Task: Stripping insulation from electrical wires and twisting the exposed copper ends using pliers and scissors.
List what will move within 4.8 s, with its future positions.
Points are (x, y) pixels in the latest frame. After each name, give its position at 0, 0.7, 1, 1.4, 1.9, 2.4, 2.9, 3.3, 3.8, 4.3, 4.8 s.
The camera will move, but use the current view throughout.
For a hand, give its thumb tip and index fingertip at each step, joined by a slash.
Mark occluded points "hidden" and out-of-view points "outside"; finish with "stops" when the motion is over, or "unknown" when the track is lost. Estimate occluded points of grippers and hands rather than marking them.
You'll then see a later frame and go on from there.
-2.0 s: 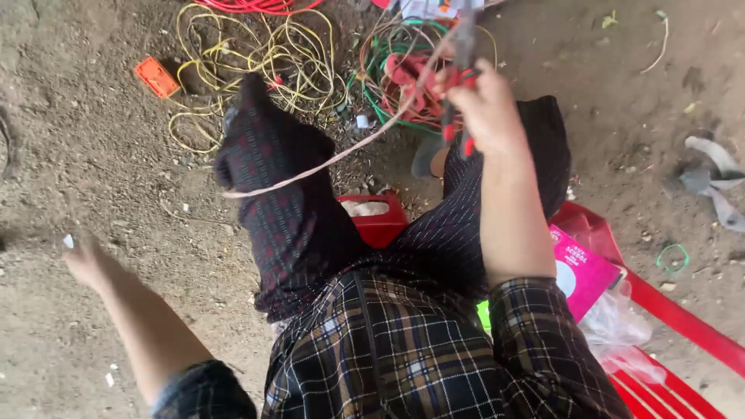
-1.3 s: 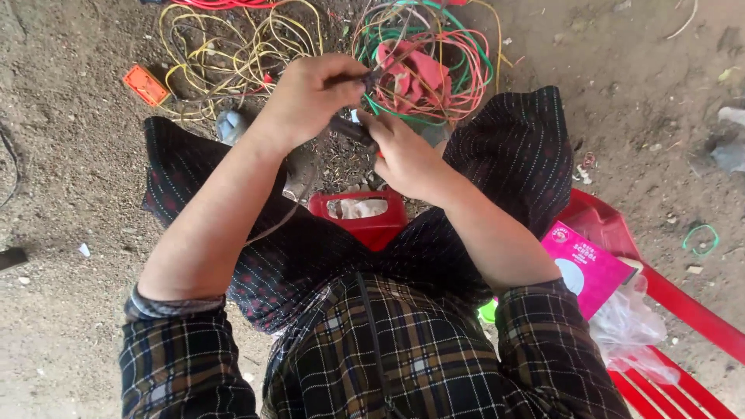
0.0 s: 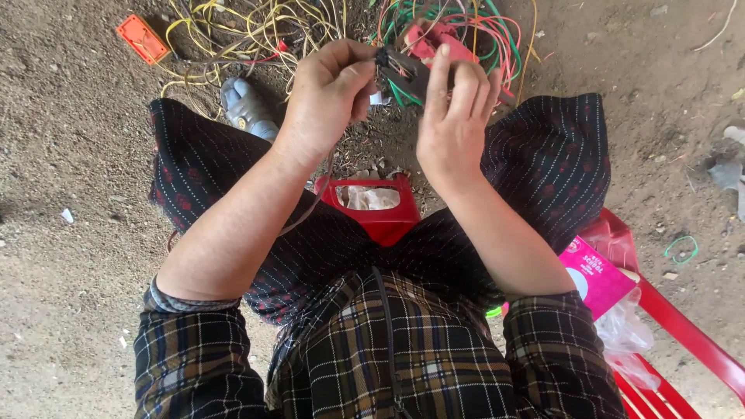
red and black handled pliers: (419, 81) (409, 106) (407, 143) (422, 114) (426, 105) (427, 97) (426, 95) (424, 93) (435, 93) (425, 92) (421, 93)
pale brown wire with black taped joint: (381, 57) (380, 71) (383, 92) (385, 89) (385, 77) stops
left hand: (369, 64)/(380, 67) (368, 75)/(384, 75) (375, 88)/(385, 87) (374, 86)/(382, 86) (375, 78)/(374, 78) (370, 71)/(370, 78) (371, 73)/(371, 82) (375, 89)/(372, 81) (376, 80)/(386, 77) (370, 80)/(380, 77) (372, 83)/(377, 77)
right hand: (448, 86)/(444, 50) (416, 130)/(414, 79) (402, 165)/(388, 135) (415, 142)/(413, 99) (436, 130)/(436, 71) (444, 117)/(449, 66) (445, 94)/(441, 61) (446, 109)/(437, 63) (449, 114)/(449, 61) (461, 90)/(443, 59) (442, 115)/(433, 68)

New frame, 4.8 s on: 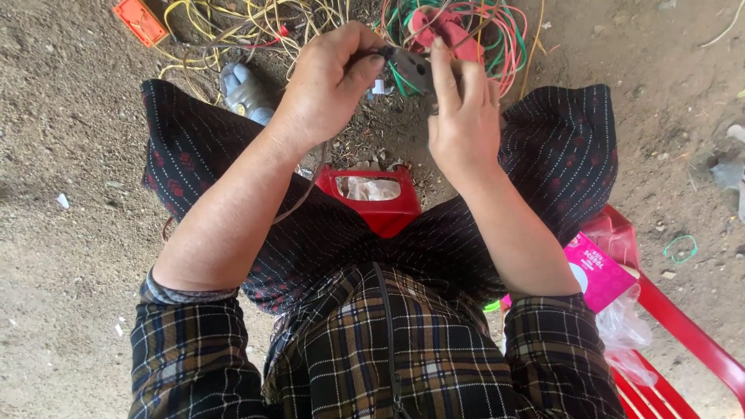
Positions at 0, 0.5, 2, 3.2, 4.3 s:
red and black handled pliers: (426, 76) (432, 77) (423, 85) (435, 92) (430, 81)
pale brown wire with black taped joint: (385, 52) (390, 54) (381, 70) (397, 80) (401, 62)
left hand: (377, 62)/(382, 56) (382, 60)/(385, 63) (369, 64)/(375, 58) (390, 73)/(390, 73) (397, 83)/(395, 65)
right hand: (447, 101)/(440, 48) (454, 89)/(453, 39) (448, 103)/(432, 54) (460, 113)/(442, 54) (440, 108)/(440, 46)

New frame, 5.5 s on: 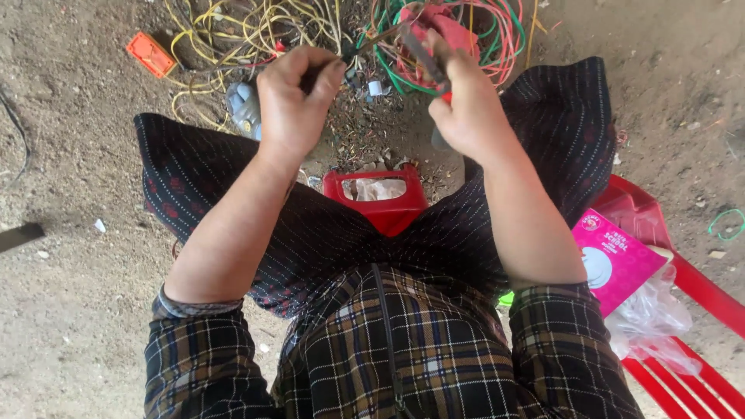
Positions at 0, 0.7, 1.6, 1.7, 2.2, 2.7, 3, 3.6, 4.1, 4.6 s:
red and black handled pliers: (431, 68) (405, 91) (398, 84) (399, 83) (406, 77) (404, 69) (402, 64) (402, 84) (420, 214) (441, 236)
pale brown wire with black taped joint: (348, 54) (367, 61) (347, 48) (349, 47) (351, 49) (354, 43) (357, 39) (360, 49) (373, 192) (358, 175)
left hand: (337, 65)/(338, 67) (350, 69)/(355, 48) (340, 50)/(337, 65) (343, 50)/(339, 62) (343, 48)/(339, 61) (347, 45)/(344, 58) (352, 44)/(348, 56) (351, 51)/(347, 64) (367, 180)/(367, 194) (351, 183)/(350, 187)
right hand: (437, 98)/(430, 34) (414, 113)/(398, 50) (412, 105)/(408, 45) (411, 107)/(407, 45) (413, 100)/(418, 41) (421, 78)/(424, 25) (428, 65)/(430, 23) (409, 99)/(414, 48) (422, 228)/(405, 224) (454, 272)/(431, 276)

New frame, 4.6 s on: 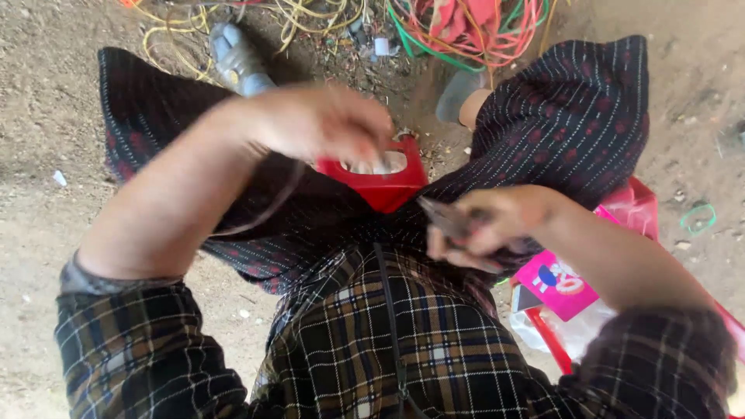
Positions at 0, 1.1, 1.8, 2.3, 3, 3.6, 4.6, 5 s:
red and black handled pliers: (459, 226) (462, 43) (465, 25) (451, 36) (427, 122) (444, 65) (457, 47) (434, 67)
pale brown wire with black taped joint: (375, 151) outside outside outside (408, 48) (418, 6) outside outside
left hand: (368, 161)/(365, 165) (409, 4)/outside outside (425, 1)/outside (417, 3)/(383, 61) outside/(379, 23) (422, 11)/(411, 18) (407, 3)/(388, 18)
right hand: (471, 265)/(444, 267) (469, 78)/outside (475, 55)/outside (451, 61)/outside (414, 152)/(378, 124) (445, 89)/(466, 9) (458, 55)/outside (424, 87)/(430, 27)

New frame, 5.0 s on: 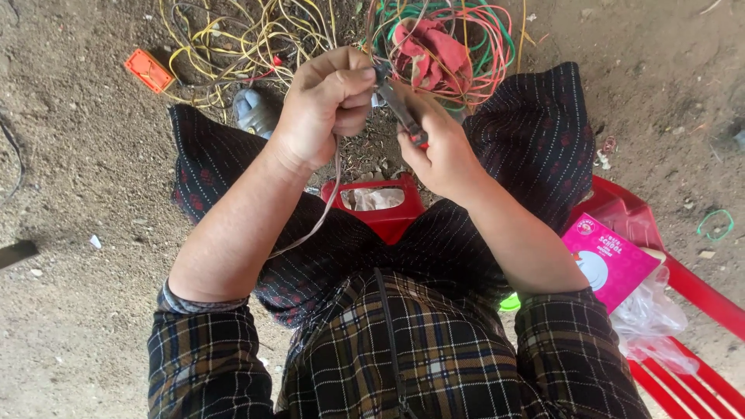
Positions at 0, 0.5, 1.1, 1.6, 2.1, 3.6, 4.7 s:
red and black handled pliers: (405, 115) (394, 186) (413, 164) (436, 143) (423, 115) (413, 122) (426, 111)
pale brown wire with black taped joint: (380, 70) (374, 136) (376, 109) (381, 111) (364, 81) (385, 96) (380, 87)
left hand: (372, 74)/(358, 85) (371, 130)/(363, 137) (368, 106)/(351, 112) (375, 116)/(383, 106) (360, 79)/(364, 88) (378, 107)/(372, 108) (373, 88)/(372, 101)
right hand: (400, 131)/(397, 86) (392, 216)/(352, 206) (414, 189)/(379, 175) (453, 163)/(425, 127) (427, 141)/(425, 86) (412, 137)/(406, 108) (423, 130)/(427, 85)

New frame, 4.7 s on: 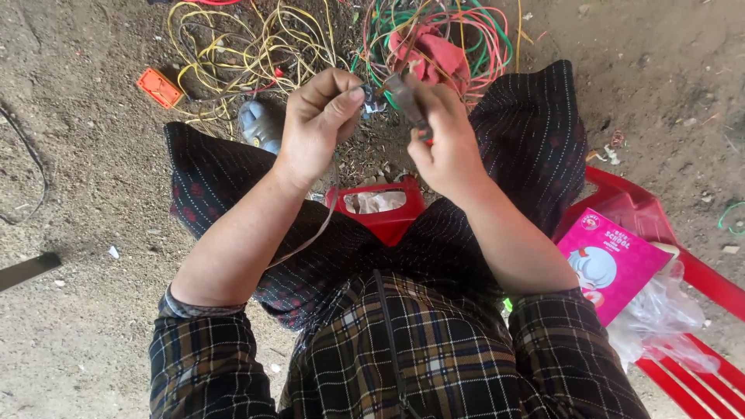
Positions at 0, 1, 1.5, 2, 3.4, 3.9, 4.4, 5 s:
red and black handled pliers: (414, 112) (407, 102) (399, 102) (404, 108) (437, 102) (414, 108) (403, 107) (405, 125)
pale brown wire with black taped joint: (364, 90) (360, 86) (351, 69) (365, 78) (375, 95) (366, 86) (360, 91) (367, 95)
left hand: (357, 91)/(357, 103) (347, 81)/(345, 94) (343, 72)/(337, 96) (356, 78)/(356, 89) (378, 112)/(385, 91) (371, 110)/(379, 77) (361, 111)/(376, 75) (364, 116)/(380, 78)
right hand: (414, 131)/(413, 86) (419, 121)/(418, 65) (409, 127)/(415, 67) (411, 125)/(414, 71) (439, 115)/(436, 69) (436, 123)/(421, 73) (418, 98)/(415, 73) (408, 133)/(401, 111)

